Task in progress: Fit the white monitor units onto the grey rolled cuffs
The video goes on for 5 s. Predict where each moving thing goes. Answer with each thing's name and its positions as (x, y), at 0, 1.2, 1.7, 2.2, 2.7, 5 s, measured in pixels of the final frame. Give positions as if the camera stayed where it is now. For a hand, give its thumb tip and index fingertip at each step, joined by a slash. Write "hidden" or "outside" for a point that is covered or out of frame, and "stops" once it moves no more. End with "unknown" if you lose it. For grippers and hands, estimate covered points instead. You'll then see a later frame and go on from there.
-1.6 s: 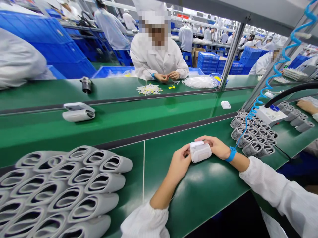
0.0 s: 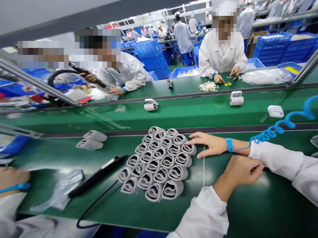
white monitor unit: (276, 112) (276, 112) (276, 112) (276, 112) (276, 112) (236, 121)
grey rolled cuff: hidden (276, 140) (296, 137) stops
grey rolled cuff: hidden (236, 147) (240, 150) (249, 151) (259, 149) (272, 139)
grey rolled cuff: hidden hidden (233, 152) (233, 146) (239, 152) (258, 150)
grey rolled cuff: hidden hidden (243, 150) hidden hidden (214, 145)
left hand: (260, 167)/(258, 172) (239, 149)/(235, 137) (229, 147)/(230, 136) (238, 151)/(235, 141) (242, 156)/(240, 145) (231, 122)/(220, 115)
right hand: (198, 157)/(186, 143) (266, 139)/(269, 132) (281, 139)/(289, 125) (244, 156)/(247, 144) (255, 149)/(254, 141) (262, 147)/(253, 144)

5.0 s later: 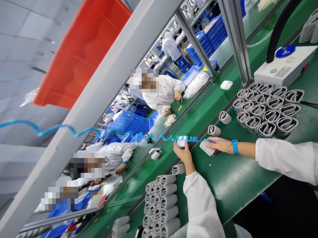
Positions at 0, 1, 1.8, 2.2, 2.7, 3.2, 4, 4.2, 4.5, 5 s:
white monitor unit: (181, 141) (182, 164) (186, 162) (190, 160) (194, 162) (200, 159) (207, 156) (206, 157) (206, 156) (202, 161)
grey rolled cuff: (208, 147) (206, 156) (207, 157) (206, 153) (205, 160) (208, 160) (212, 162) stops
left hand: (185, 140)/(179, 139) (193, 165)/(190, 152) (205, 162)/(195, 151) (200, 159)/(199, 151) (205, 157)/(204, 156) (208, 159)/(206, 154) (211, 163)/(208, 154) stops
right hand: (203, 146)/(204, 145) (205, 154)/(205, 152) (204, 158)/(206, 152) (207, 159)/(203, 149) (215, 161)/(201, 160) (207, 152)/(202, 149) (213, 157)/(205, 154) stops

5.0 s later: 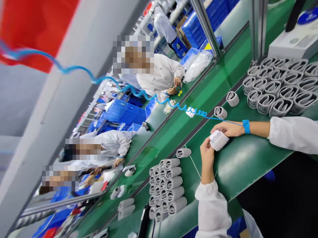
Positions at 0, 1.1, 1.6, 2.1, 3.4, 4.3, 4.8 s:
white monitor unit: (215, 137) (121, 198) (139, 135) (132, 139) stops
white monitor unit: (191, 112) (191, 112) (191, 112) (187, 119) (222, 120) (211, 136) (213, 136)
grey rolled cuff: (220, 141) (132, 195) (143, 137) (136, 143) stops
grey rolled cuff: (183, 153) (183, 153) (183, 153) (183, 153) (180, 153) (201, 135) (201, 134)
left hand: (218, 143)/(216, 136) (196, 138)/(194, 132) (196, 135)/(194, 130) (199, 135)/(199, 131) (198, 133)/(198, 126) (182, 143)/(192, 136) (186, 143)/(193, 134)
right hand: (220, 140)/(212, 136) (194, 136)/(197, 129) (182, 104)/(184, 103) (176, 134)/(171, 129) (180, 158)/(172, 154) (198, 138)/(196, 133) (199, 138)/(196, 133)

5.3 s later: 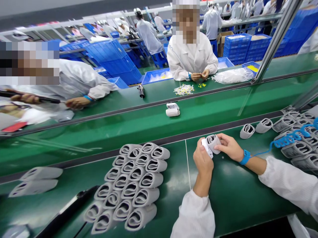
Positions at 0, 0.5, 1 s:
white monitor unit: (207, 147) (211, 142) (225, 140)
left hand: (200, 145)/(205, 138) (204, 143)/(201, 133) (212, 145)/(209, 140)
right hand: (213, 149)/(211, 139) (214, 147)/(211, 135) (217, 154)/(211, 141)

